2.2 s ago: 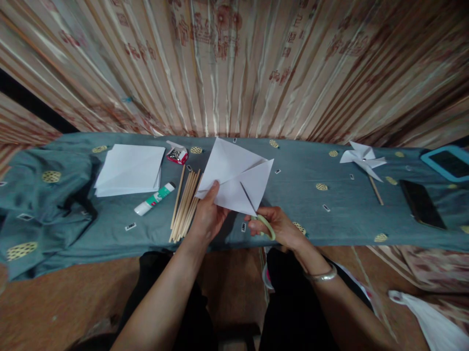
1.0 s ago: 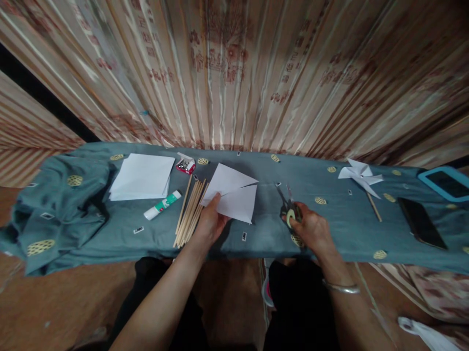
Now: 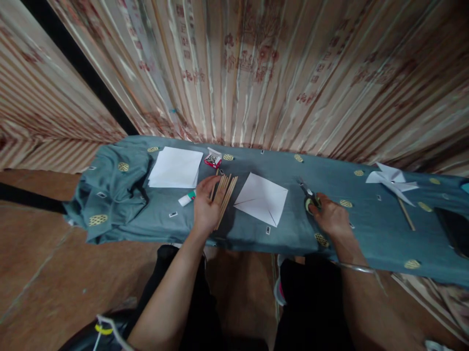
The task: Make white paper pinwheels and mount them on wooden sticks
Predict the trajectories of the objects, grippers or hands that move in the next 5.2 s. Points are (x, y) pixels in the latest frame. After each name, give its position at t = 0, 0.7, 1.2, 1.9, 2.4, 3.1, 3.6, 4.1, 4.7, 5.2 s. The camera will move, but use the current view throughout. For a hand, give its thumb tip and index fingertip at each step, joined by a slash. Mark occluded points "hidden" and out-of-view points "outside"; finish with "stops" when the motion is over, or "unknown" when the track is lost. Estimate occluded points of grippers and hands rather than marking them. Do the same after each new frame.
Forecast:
scissors with light green handles: (310, 197) (302, 191) (312, 198) stops
green and white glue stick: (191, 196) (195, 187) (278, 206) (290, 183) (288, 181) (288, 182) (289, 182) (285, 183) (281, 184) (275, 188)
small white glue cap: (182, 202) (186, 198) (262, 215) hidden hidden hidden (236, 187) stops
left hand: (224, 190)/(223, 180) (198, 194)/(195, 187) (281, 214)/(280, 216) (251, 202)/(262, 199) (237, 193)/(246, 181) (230, 190)/(240, 183) (232, 191)/(240, 182) (247, 191)/(255, 184) (267, 215)/(269, 202) (265, 215)/(269, 202)
right hand: (311, 203)/(315, 194) (301, 196)/(300, 190) (273, 208)/(263, 204) (286, 177)/(283, 182) (283, 176)/(280, 181) (283, 178)/(280, 181) (283, 178)/(280, 182) (284, 177)/(280, 182) (273, 184)/(274, 183) (266, 191)/(268, 185)

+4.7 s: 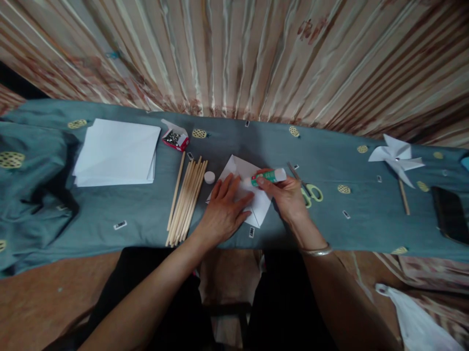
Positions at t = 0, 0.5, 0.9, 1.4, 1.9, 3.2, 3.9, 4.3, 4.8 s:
green and white glue stick: (269, 177) (261, 181) (260, 182) (259, 184) (259, 186) (258, 184) (258, 186) (261, 186) (263, 184)
right hand: (258, 179)/(260, 175) (249, 186)/(252, 177) (247, 188)/(250, 179) (247, 189)/(249, 180) (246, 191)/(248, 184) (247, 189)/(248, 181) (245, 190)/(246, 185) (247, 191)/(249, 186) (250, 188)/(252, 183)

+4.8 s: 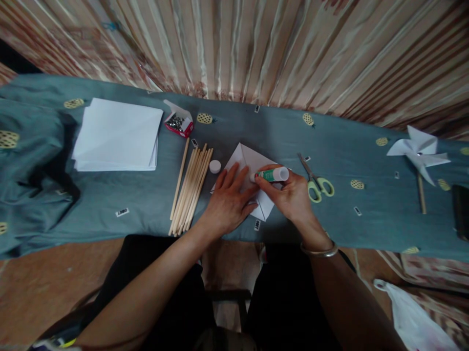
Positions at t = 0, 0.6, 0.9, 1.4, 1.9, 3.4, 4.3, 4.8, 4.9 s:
green and white glue stick: (271, 175) (287, 162) (284, 163) (271, 169) (260, 179) (153, 183) (149, 178) stops
small white glue cap: (215, 167) (215, 167) (216, 167) (225, 169) (228, 176) (134, 194) (126, 191) stops
left hand: (256, 206)/(258, 189) (256, 205)/(260, 185) (220, 174)/(223, 156) (229, 173)/(224, 162) (235, 181)/(228, 168) (150, 193)/(145, 183) (252, 208)/(251, 205) (247, 196)/(246, 198) (245, 195)/(246, 196)
right hand: (258, 179)/(259, 174) (282, 158)/(279, 161) (294, 153)/(281, 160) (279, 170)/(272, 165) (269, 180)/(265, 173) (270, 223)/(257, 202) (269, 217)/(261, 200) (263, 209)/(256, 191) (262, 208)/(255, 191)

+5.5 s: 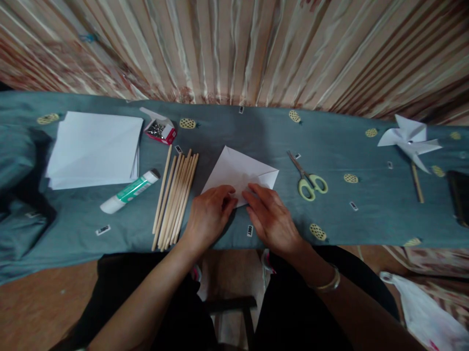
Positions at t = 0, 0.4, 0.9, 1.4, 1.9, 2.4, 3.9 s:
white paper square with diagonal cuts (pinwheel): (240, 180) (240, 181) (240, 180) (239, 179) (238, 182) (237, 198) (239, 198)
left hand: (233, 199)/(234, 194) (232, 198)/(233, 193) (232, 198)/(234, 193) (236, 199)/(235, 198) (236, 207)/(238, 200) (218, 206)/(228, 201) (242, 231)/(249, 216)
right hand: (250, 208)/(240, 193) (251, 205)/(240, 190) (250, 200)/(237, 188) (247, 198)/(232, 187) (266, 173)/(257, 155) (273, 202)/(267, 191) (255, 211)/(254, 201)

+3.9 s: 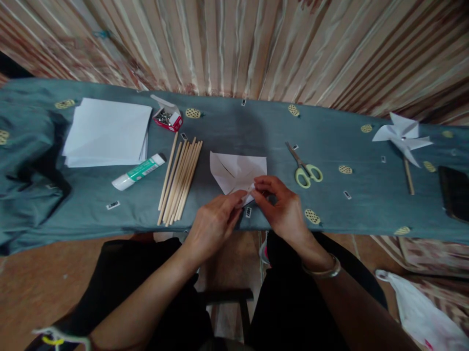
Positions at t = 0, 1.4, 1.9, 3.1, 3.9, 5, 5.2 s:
left hand: (241, 210)/(247, 196) (239, 208)/(245, 202) (239, 207)/(245, 202) (237, 212)/(243, 203) (217, 186)/(229, 171) (242, 208)/(248, 199) (240, 207)/(246, 201)
right hand: (253, 192)/(252, 183) (249, 194)/(237, 190) (247, 193)/(233, 186) (265, 170)/(252, 159) (269, 198)/(265, 189) (252, 192)/(248, 188) (249, 192)/(242, 186)

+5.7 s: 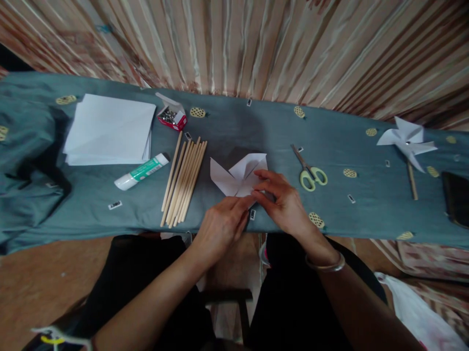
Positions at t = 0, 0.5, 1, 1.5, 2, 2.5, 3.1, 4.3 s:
white paper square with diagonal cuts (pinwheel): (240, 180) (240, 182) (240, 183) (240, 182) (239, 182) (238, 181) (244, 182) (261, 190)
right hand: (254, 192)/(250, 193) (252, 193)/(246, 189) (254, 193)/(246, 194) (252, 192)/(243, 191) (250, 196)/(235, 187) (247, 199)/(233, 187) (262, 163)/(253, 138) (298, 205)/(294, 195)

